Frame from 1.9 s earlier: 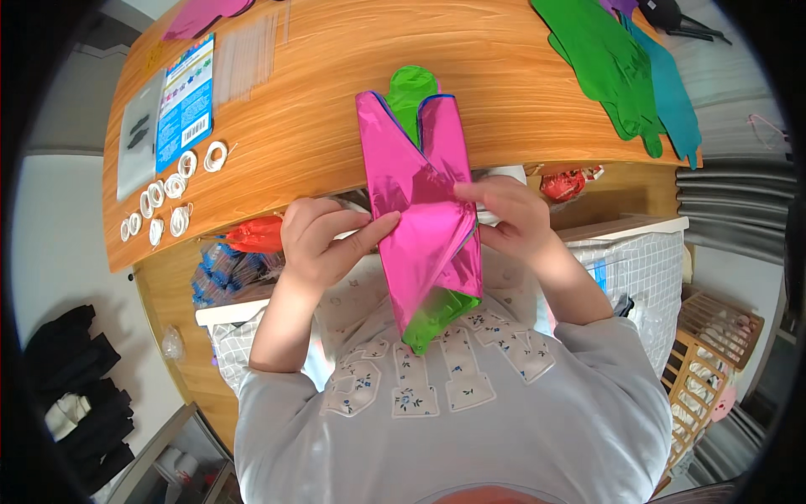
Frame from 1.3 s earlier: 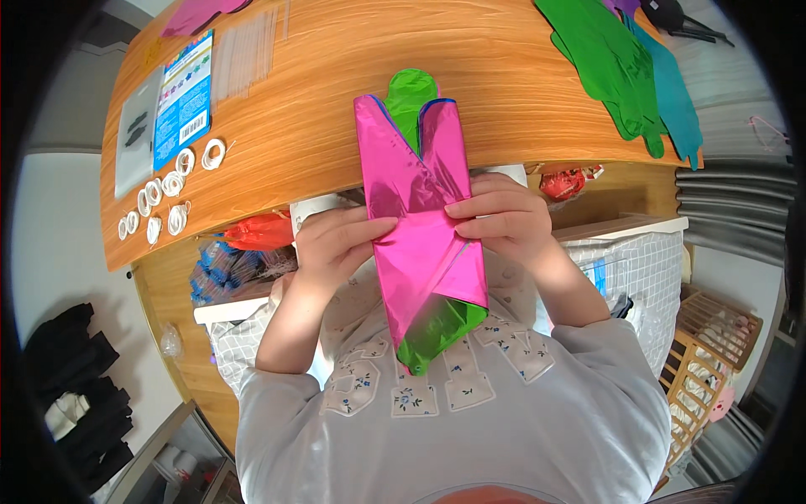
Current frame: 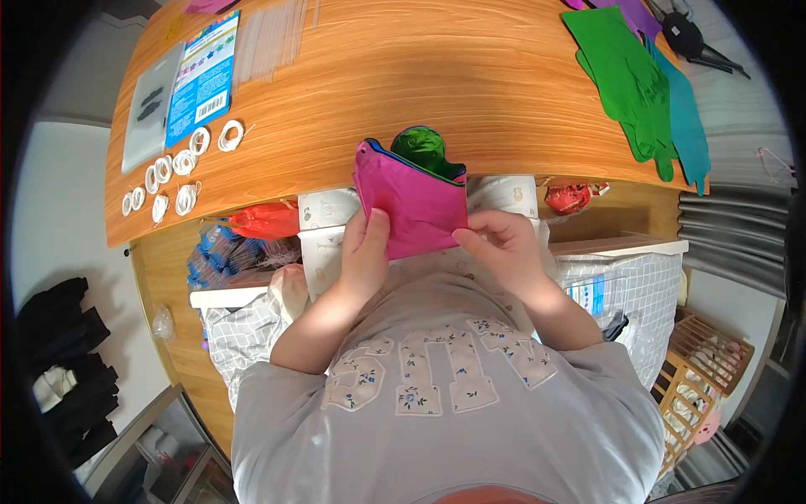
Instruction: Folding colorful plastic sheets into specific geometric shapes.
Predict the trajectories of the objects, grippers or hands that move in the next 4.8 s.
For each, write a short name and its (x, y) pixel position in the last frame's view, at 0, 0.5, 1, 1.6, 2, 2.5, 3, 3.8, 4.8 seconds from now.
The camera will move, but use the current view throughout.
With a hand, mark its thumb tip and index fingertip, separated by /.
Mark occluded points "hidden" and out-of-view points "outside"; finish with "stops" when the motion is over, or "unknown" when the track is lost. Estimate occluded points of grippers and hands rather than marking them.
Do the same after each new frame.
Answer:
stack of green and pink foil sheets: (412, 195) (404, 187) (426, 195) (427, 194) (427, 188) (421, 208) (419, 201) (458, 83) (411, 152)
left hand: (373, 208)/(396, 194) (351, 203)/(381, 177) (380, 209)/(412, 187) (380, 201)/(359, 159) (392, 211)/(362, 156) (360, 197)/(387, 155) (355, 185)/(381, 153) unknown
right hand: (456, 236)/(454, 225) (458, 242)/(478, 206) (472, 184)/(468, 169) (480, 177)/(472, 170) (479, 174)/(474, 168) (472, 196)/(466, 187) (479, 174)/(470, 176) (474, 138)/(495, 89) (515, 146)/(487, 102)

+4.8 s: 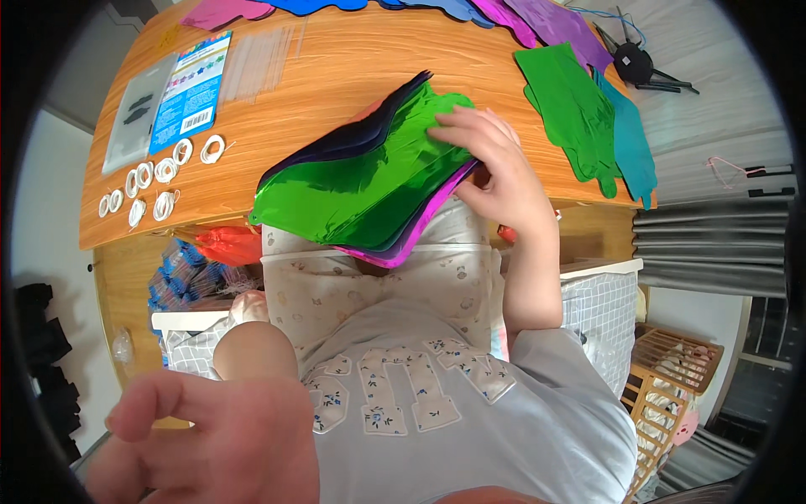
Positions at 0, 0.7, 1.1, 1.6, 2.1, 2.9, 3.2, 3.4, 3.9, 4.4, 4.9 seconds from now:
stack of green and pink foil sheets: (371, 176) (401, 120) (398, 121) (400, 121) (397, 123) (395, 137) stops
right hand: (465, 171)/(440, 132) (459, 194)/(444, 159) (505, 164)/(511, 117) (501, 163)/(502, 116) (500, 166)/(502, 117) (504, 168)/(503, 116) (505, 168)/(501, 116) (505, 165)/(503, 117) (505, 163)/(503, 121) (513, 170)/(508, 164) (507, 174)/(505, 167)

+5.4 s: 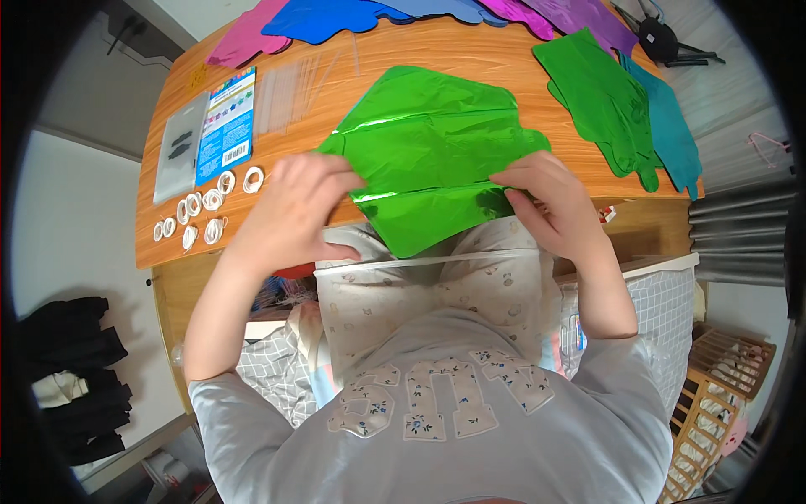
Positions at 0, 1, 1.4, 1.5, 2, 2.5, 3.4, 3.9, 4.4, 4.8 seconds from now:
stack of green and pink foil sheets: (428, 155) (425, 133) (423, 132) (421, 131) (412, 133) (426, 126) (420, 127) (418, 152) stops
left hand: (349, 249)/(359, 181) (376, 184)/(369, 148) (416, 196)/(409, 144) (446, 219)/(440, 164) (456, 237)/(454, 177) (462, 238)/(457, 177) (465, 246)/(456, 180) (463, 256)/(449, 184) (435, 256)/(421, 216) (411, 233)/(396, 192)
right hand: (518, 190)/(503, 178) (491, 156)/(481, 135) (487, 156)/(477, 146) (488, 156)/(477, 146) (486, 156)/(476, 141) (403, 87)/(406, 61) (444, 74)/(437, 70) (460, 182)/(438, 169) (457, 183)/(436, 176) (455, 199)/(438, 184)

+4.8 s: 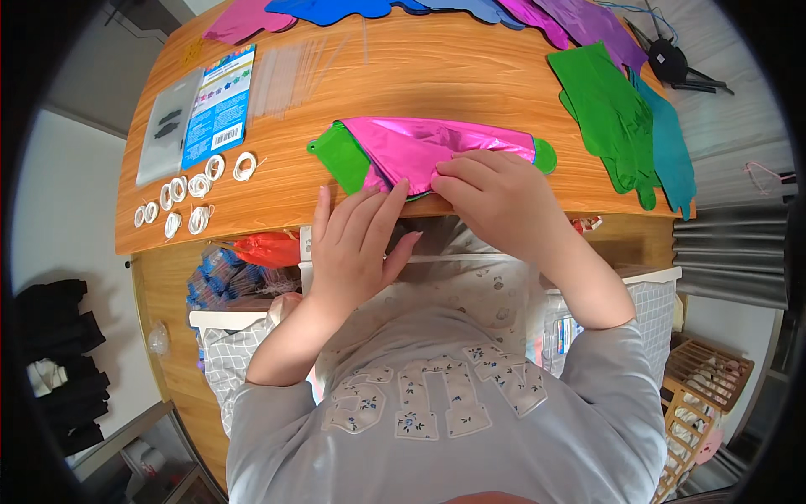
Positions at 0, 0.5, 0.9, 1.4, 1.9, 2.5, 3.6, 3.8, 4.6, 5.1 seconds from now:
left hand: (410, 233)/(400, 190) (403, 235)/(397, 195) (399, 235)/(389, 204) (402, 231)/(402, 197) (408, 234)/(411, 197) (408, 233)/(414, 196) (412, 233)/(416, 197) (420, 234)/(419, 193) (433, 248)/(419, 192) (404, 222)/(398, 176)
right hand: (459, 202)/(443, 185) (425, 208)/(413, 187) (439, 212)/(419, 189) (458, 204)/(444, 187) (455, 200)/(439, 186) (456, 196)/(441, 181) (451, 194)/(440, 181) (451, 193)/(443, 178) (464, 195)/(442, 183) (452, 200)/(441, 190)

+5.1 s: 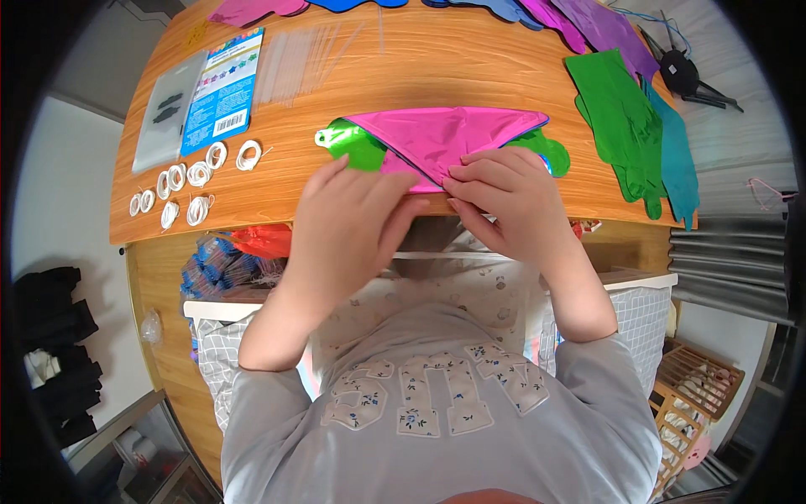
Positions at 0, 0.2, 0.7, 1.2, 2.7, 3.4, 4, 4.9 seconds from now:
stack of green and pink foil sheets: (438, 147) (438, 146) (446, 144) (442, 144) (442, 144) (447, 145) (441, 196) (429, 231)
left hand: (415, 219)/(411, 172) (403, 147)/(398, 97) (426, 165)/(413, 108) (422, 162)/(383, 106) (413, 163)/(386, 107) (418, 172)/(383, 111) (388, 287)/(372, 217) (398, 252)/(430, 230)
right hand: (464, 199)/(454, 188) (462, 199)/(455, 188) (459, 201)/(453, 189) (460, 198)/(454, 187) (530, 119)/(521, 105) (452, 213)/(446, 186) (479, 242)/(462, 225) (466, 255)/(462, 239)

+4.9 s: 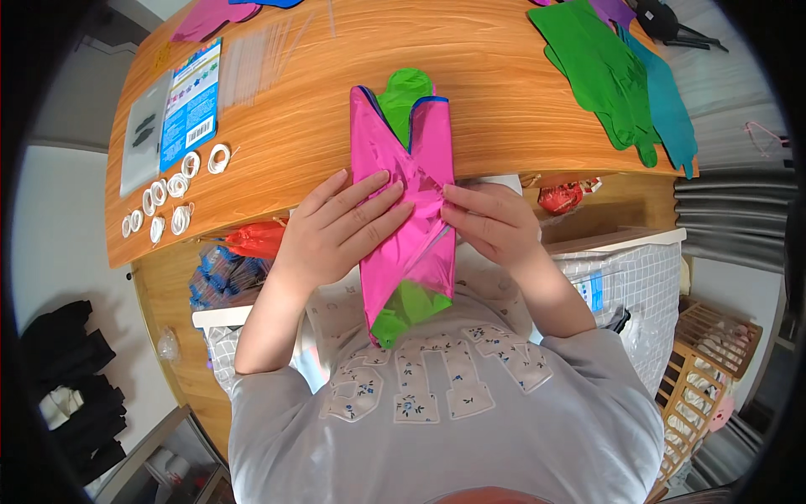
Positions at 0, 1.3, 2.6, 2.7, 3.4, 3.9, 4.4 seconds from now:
stack of green and pink foil sheets: (405, 204) (404, 222) (402, 187) (384, 206) (383, 191) (387, 189) (400, 159)
left hand: (376, 230)/(405, 203) (370, 253)/(373, 237) (369, 234)/(358, 202) (358, 237)/(352, 200) (333, 200)/(359, 178) (339, 196)/(357, 168) (351, 197)/(352, 161)
right hand: (450, 225)/(440, 208) (448, 239)/(435, 229) (445, 227)/(466, 203) (436, 241)/(454, 214) (438, 231)/(442, 204) (438, 234)/(443, 202) (436, 202)/(454, 183)

